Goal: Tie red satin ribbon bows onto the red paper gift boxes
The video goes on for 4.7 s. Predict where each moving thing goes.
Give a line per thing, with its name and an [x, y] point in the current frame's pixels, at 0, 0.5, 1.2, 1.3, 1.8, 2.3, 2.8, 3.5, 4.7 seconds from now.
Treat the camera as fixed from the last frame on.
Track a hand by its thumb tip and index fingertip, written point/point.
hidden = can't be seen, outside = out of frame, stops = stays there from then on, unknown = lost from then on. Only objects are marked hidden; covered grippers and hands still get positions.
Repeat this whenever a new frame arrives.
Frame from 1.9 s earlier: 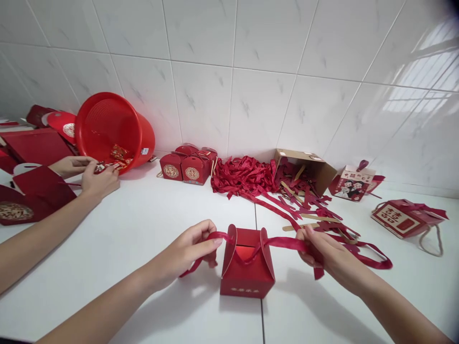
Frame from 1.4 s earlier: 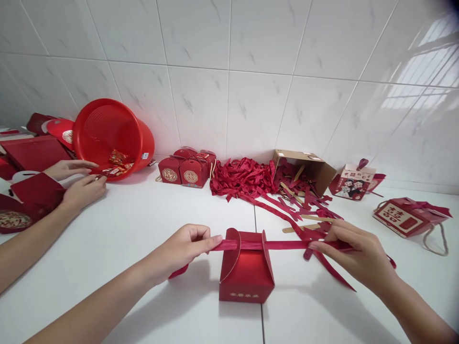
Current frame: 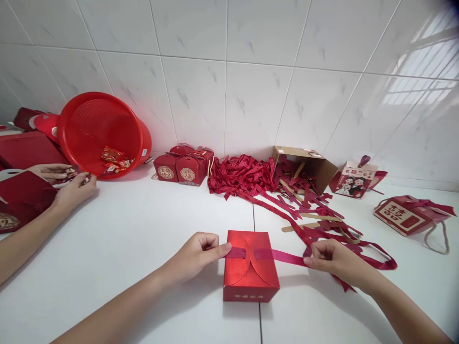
left hand: [232, 243]/[204, 254] [185, 244]/[173, 248] [215, 259]/[218, 241] [212, 251]/[212, 246] [175, 231]/[177, 245] [164, 197]/[170, 199] [208, 166]/[217, 167] [268, 188]/[254, 209] [140, 253]/[128, 269]
right hand: [301, 258]/[327, 264] [324, 253]/[331, 253] [305, 255]/[296, 247] [308, 248]/[303, 249] [322, 242]/[314, 234] [346, 209]/[328, 201] [323, 171]/[315, 169] [276, 192]/[267, 187] [332, 249]/[347, 268]

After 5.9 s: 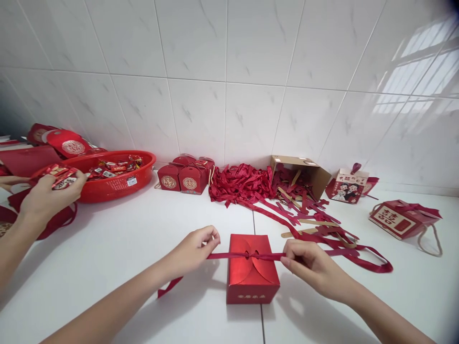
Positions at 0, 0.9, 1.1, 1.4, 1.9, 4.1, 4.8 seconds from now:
red paper gift box: [252, 270] [255, 285] [252, 282] [254, 285] [251, 286] [362, 200] [353, 197]
red satin ribbon: [251, 255] [260, 253] [257, 247] [261, 255] [257, 259] [367, 186] [359, 184]
red satin ribbon: [292, 228] [292, 228] [292, 228] [292, 228] [292, 228] [292, 228] [240, 236]
left hand: [224, 239]/[219, 249] [241, 247]/[246, 266] [238, 253]/[242, 265] [238, 256]/[247, 266] [238, 255]/[244, 265] [215, 230]/[226, 220] [235, 254]/[238, 225]
right hand: [282, 258]/[299, 272] [258, 260]/[254, 263] [248, 259]/[247, 265] [255, 263]/[257, 270] [257, 268]/[256, 274] [353, 201]/[370, 200] [253, 262]/[250, 259]

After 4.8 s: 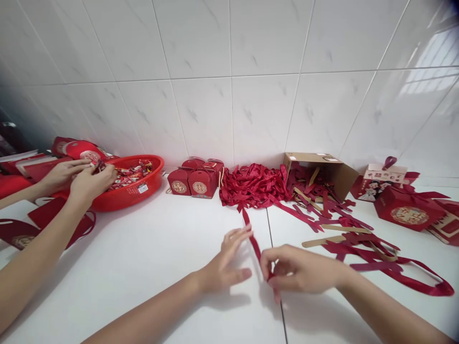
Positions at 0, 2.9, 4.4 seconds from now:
red satin ribbon: [258, 253] hidden [356, 319]
red gift box with cord handle: [202, 183] [265, 280] [271, 292]
left hand: [253, 272]/[254, 236] [236, 300]/[256, 256] [268, 282]/[273, 254]

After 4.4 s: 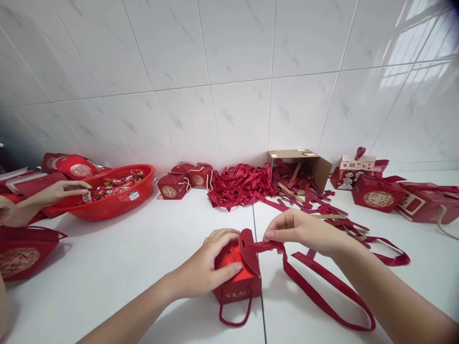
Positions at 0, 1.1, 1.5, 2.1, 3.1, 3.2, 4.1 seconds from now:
red satin ribbon: [305, 285] [281, 277] [261, 245] [244, 269] [238, 260] stops
red gift box with cord handle: [238, 272] [238, 279] [239, 275] [235, 287] [240, 282] stops
left hand: [240, 266]/[246, 243] [235, 233]/[238, 240] [224, 262]/[217, 235] [203, 256]/[201, 243] [195, 245]/[195, 250] [208, 240]/[208, 253] [206, 254]/[206, 260]
right hand: [264, 240]/[267, 248] [244, 237]/[239, 243] [332, 186]/[324, 204] [222, 248]/[230, 259] [263, 246]/[270, 259] [259, 253]/[268, 267] [268, 253]/[275, 253]

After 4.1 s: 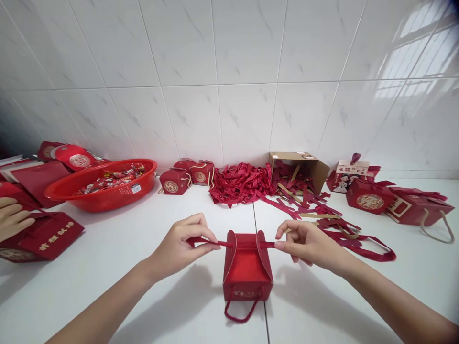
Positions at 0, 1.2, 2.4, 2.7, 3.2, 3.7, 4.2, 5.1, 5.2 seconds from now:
red satin ribbon: [247, 247] [245, 248] [241, 250] [240, 251] [240, 255] [238, 256] [237, 255] [236, 248] [237, 248]
left hand: [216, 243]/[216, 248] [214, 269]/[217, 255] [181, 195]/[179, 194] [208, 164]/[210, 166] [215, 150]/[221, 151] [216, 155]/[219, 152] [208, 146]/[214, 150] [231, 206]/[237, 191] [228, 200]/[232, 189]
right hand: [274, 242]/[279, 244] [272, 272]/[266, 258] [334, 185]/[328, 192] [297, 153]/[286, 165] [269, 159]/[262, 164] [276, 147]/[267, 151] [273, 147]/[265, 152] [257, 213]/[234, 219] [257, 213]/[236, 216]

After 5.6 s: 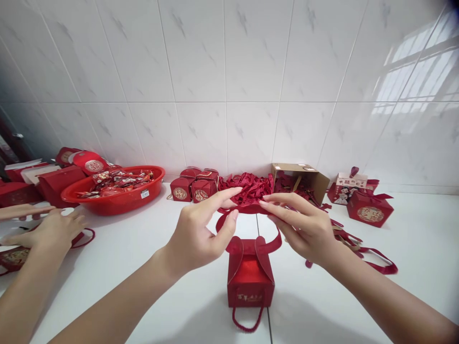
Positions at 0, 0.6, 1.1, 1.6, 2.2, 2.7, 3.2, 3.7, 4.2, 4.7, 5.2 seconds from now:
red satin ribbon: [248, 248] [247, 254] [249, 253] [249, 254] [261, 252] [261, 250] [250, 248] [247, 250] [246, 245] [247, 233] [251, 241]
red gift box with cord handle: [250, 275] [250, 275] [251, 269] [251, 269] stops
left hand: [235, 214]/[242, 190] [193, 257]/[193, 254] [242, 252]/[231, 247] [239, 254]/[231, 243] [263, 266]/[259, 253] [245, 241]/[255, 232] [235, 244]/[233, 234] [234, 248]/[219, 254] [241, 241]/[247, 250] [253, 231]/[259, 237] [248, 245]/[249, 243]
right hand: [276, 215]/[259, 206] [317, 253]/[306, 244] [260, 251]/[270, 248] [268, 250]/[275, 264] [280, 248]/[285, 260] [272, 253]/[268, 252] [259, 243]/[255, 253] [253, 245]/[253, 255] [250, 246]/[249, 252] [249, 254]/[250, 262] [250, 239]/[262, 260]

